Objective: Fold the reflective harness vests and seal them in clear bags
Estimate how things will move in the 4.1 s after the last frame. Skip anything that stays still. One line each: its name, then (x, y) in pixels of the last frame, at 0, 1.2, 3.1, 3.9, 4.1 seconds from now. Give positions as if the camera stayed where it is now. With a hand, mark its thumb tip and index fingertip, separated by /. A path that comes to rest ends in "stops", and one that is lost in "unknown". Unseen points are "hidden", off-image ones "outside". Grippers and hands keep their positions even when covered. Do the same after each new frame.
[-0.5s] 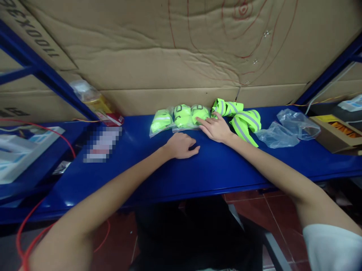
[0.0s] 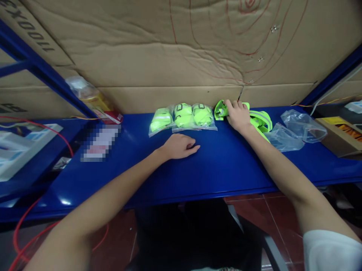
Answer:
neon yellow reflective harness vest: (225, 110) (197, 138) (218, 74) (212, 181) (198, 180)
left hand: (200, 147)/(186, 149) (186, 121)/(185, 125) unknown
right hand: (229, 114)/(225, 103) (206, 118)/(202, 117) (227, 116)/(204, 113) (206, 157)/(197, 142) (191, 152)/(177, 133)

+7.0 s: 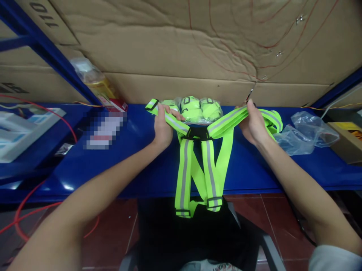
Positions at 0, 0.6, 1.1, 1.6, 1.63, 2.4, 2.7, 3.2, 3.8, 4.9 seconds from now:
neon yellow reflective harness vest: (201, 154) (197, 159) (199, 163) (199, 164) (199, 164) (198, 165) (200, 164) (207, 163) (212, 164) (213, 163)
right hand: (246, 101)/(232, 103) (229, 112)/(235, 121) (214, 131)/(217, 122) (208, 146)/(204, 135) (209, 146)/(205, 136) (209, 146)/(202, 126) (212, 147)/(205, 125) (216, 146)/(210, 130) (214, 136)/(211, 135) (213, 144)/(212, 133)

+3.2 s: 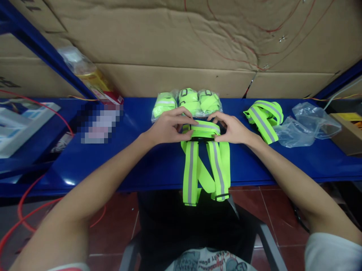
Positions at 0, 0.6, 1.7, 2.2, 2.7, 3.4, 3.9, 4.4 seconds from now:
left hand: (192, 133)/(198, 126) (200, 140)/(200, 131) (200, 134)/(200, 124) (195, 129)/(200, 126) (196, 138)/(200, 136) (197, 137)/(199, 123) (197, 128)/(199, 119) (196, 138)/(201, 133)
right hand: (214, 139)/(208, 123) (212, 128)/(209, 128) (212, 137)/(210, 126) (211, 133)/(209, 125) (214, 133)/(212, 123) (213, 133)/(216, 124) (211, 133)/(210, 118) (215, 137)/(214, 131)

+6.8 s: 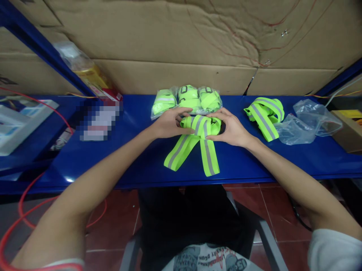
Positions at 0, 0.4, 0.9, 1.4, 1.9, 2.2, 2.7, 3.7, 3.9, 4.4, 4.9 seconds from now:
left hand: (195, 133)/(195, 113) (193, 132)/(190, 122) (191, 135)/(191, 125) (192, 133)/(196, 125) (193, 132)/(195, 120) (195, 133)/(196, 117) (195, 139)/(198, 116) (193, 136)/(201, 117) (195, 137)/(199, 116) (194, 136)/(197, 118) (195, 134)/(195, 125)
right hand: (207, 138)/(205, 118) (208, 139)/(204, 126) (209, 135)/(205, 124) (210, 135)/(210, 126) (207, 135)/(211, 123) (206, 128)/(213, 122) (209, 126)/(210, 118) (204, 141)/(204, 118) (205, 140)/(206, 117) (205, 140)/(207, 121) (207, 133)/(205, 119)

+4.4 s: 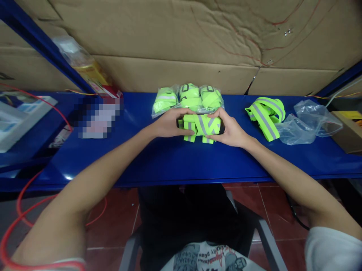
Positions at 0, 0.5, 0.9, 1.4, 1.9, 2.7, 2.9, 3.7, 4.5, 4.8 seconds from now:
neon yellow reflective harness vest: (201, 126) (202, 127) (203, 129) (202, 131) (203, 126) (202, 134) (202, 129) (203, 114) (195, 120) (191, 122)
left hand: (195, 134)/(198, 117) (196, 132)/(196, 124) (198, 138)/(199, 126) (197, 135)/(198, 127) (200, 135)/(199, 118) (198, 134)/(196, 128) (197, 140)/(196, 123) (200, 118)/(199, 108) (194, 108)/(196, 108) (188, 104)/(189, 110)
right hand: (206, 138)/(208, 120) (209, 131)/(206, 118) (208, 136)/(205, 126) (207, 141)/(204, 118) (207, 139)/(206, 118) (205, 141)/(203, 125) (206, 140)/(204, 120) (203, 126)/(207, 121) (191, 135)/(202, 123) (190, 141)/(203, 127)

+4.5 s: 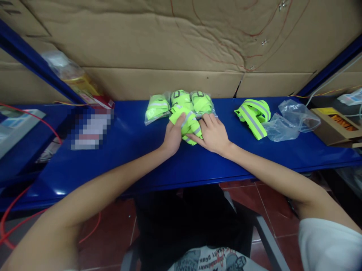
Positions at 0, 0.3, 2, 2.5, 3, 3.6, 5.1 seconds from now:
neon yellow reflective harness vest: (187, 124) (184, 127) (183, 130) (185, 131) (188, 132) (186, 129) (194, 109)
clear plastic bag: (299, 115) (299, 115) (202, 98) (201, 97) (200, 98) (203, 94) (194, 90)
right hand: (184, 139)/(195, 127) (183, 145)/(195, 130) (209, 111)/(219, 103) (209, 117)/(203, 108) (205, 123)/(198, 111) (204, 127)/(192, 112) (199, 128)/(198, 112)

